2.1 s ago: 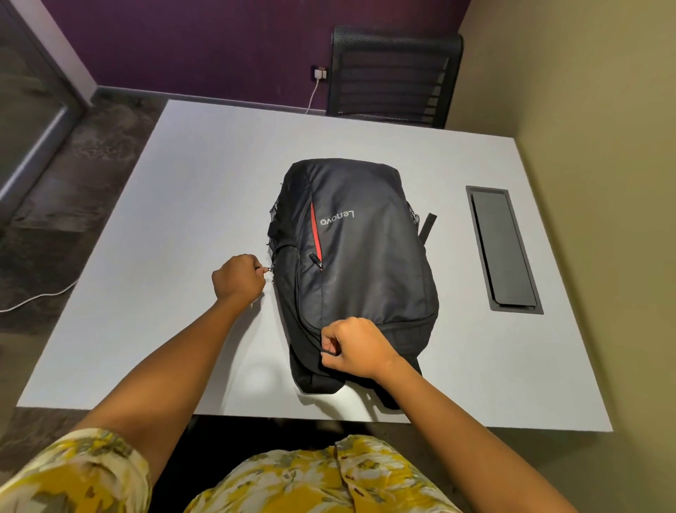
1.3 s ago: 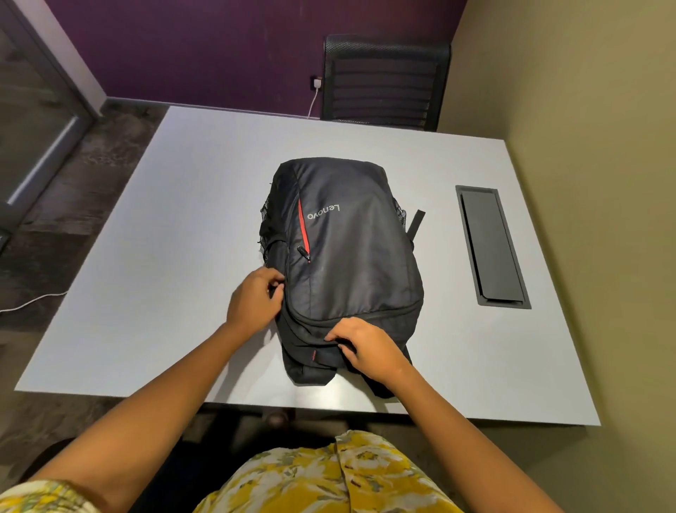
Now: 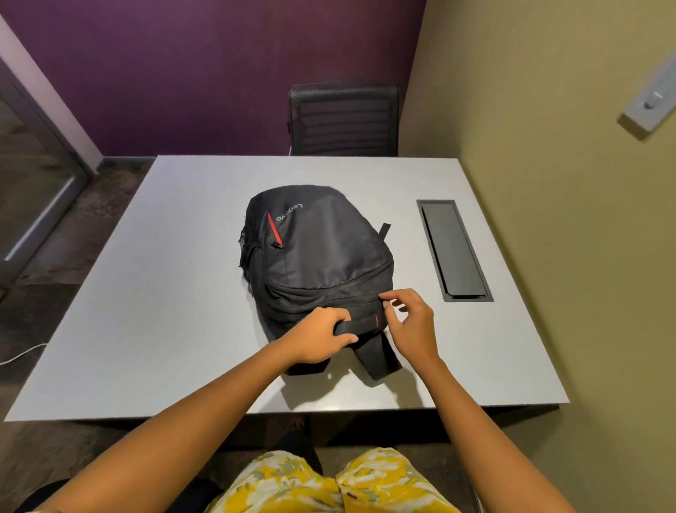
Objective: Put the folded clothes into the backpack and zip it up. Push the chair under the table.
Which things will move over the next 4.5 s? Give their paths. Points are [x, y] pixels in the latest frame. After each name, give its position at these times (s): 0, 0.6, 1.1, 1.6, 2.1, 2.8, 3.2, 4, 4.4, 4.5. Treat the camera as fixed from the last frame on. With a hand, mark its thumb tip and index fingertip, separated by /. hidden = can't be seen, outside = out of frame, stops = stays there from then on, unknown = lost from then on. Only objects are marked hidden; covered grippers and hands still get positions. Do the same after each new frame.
black Lenovo backpack: [317, 264] [345, 246] [397, 256] [474, 271] [498, 279] [488, 269] stops
left hand: [359, 335]/[345, 335] [432, 171]/[440, 177] [486, 135]/[505, 119] [629, 177]/[648, 139] [601, 202]/[604, 170] [506, 264]/[501, 244] [460, 277]/[456, 263] [314, 327]/[305, 307] [200, 415]/[196, 386] [172, 438]/[168, 407]
right hand: [390, 300]/[384, 294] [452, 204]/[450, 193] [393, 248]/[481, 226] [564, 260]/[610, 252] [617, 269]/[647, 275] [529, 251]/[536, 230] [482, 268]/[492, 244] [353, 316]/[343, 309] [251, 389]/[237, 381] [225, 415]/[211, 405]

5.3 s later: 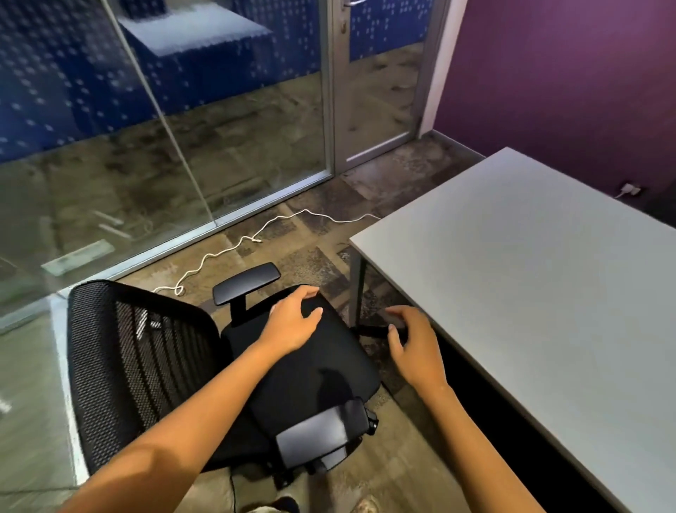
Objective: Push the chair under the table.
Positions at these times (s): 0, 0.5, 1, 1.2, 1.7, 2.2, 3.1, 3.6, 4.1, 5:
black mesh office chair with armrests: [243, 376] [243, 376] [259, 376] [257, 372] [252, 375] [265, 390] [330, 401] [373, 386] [409, 389] [448, 403]
left hand: [321, 308]/[318, 289] [195, 296]/[197, 277] [119, 313]/[85, 279] [115, 314]/[89, 284] [108, 320]/[96, 285] [137, 311]/[133, 272] [243, 312]/[230, 284] [305, 320]/[284, 289] [350, 328]/[345, 300] [435, 381]/[460, 359]
right hand: [392, 325]/[388, 308] [270, 332]/[270, 318] [115, 370]/[142, 359] [73, 397]/[128, 372] [34, 450]/[112, 378] [45, 437]/[121, 367] [193, 451]/[239, 383] [294, 472]/[323, 399] [405, 483]/[412, 422] [515, 454]/[503, 395]

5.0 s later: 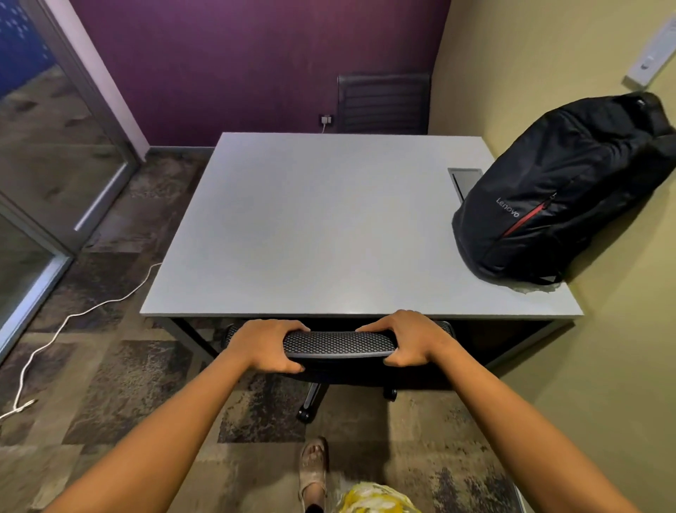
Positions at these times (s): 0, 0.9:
black mesh office chair with armrests: [340, 354] [332, 335]
left hand: [306, 367]/[311, 330] [321, 334]/[324, 316]
right hand: [385, 359]/[352, 328] [375, 357]/[363, 317]

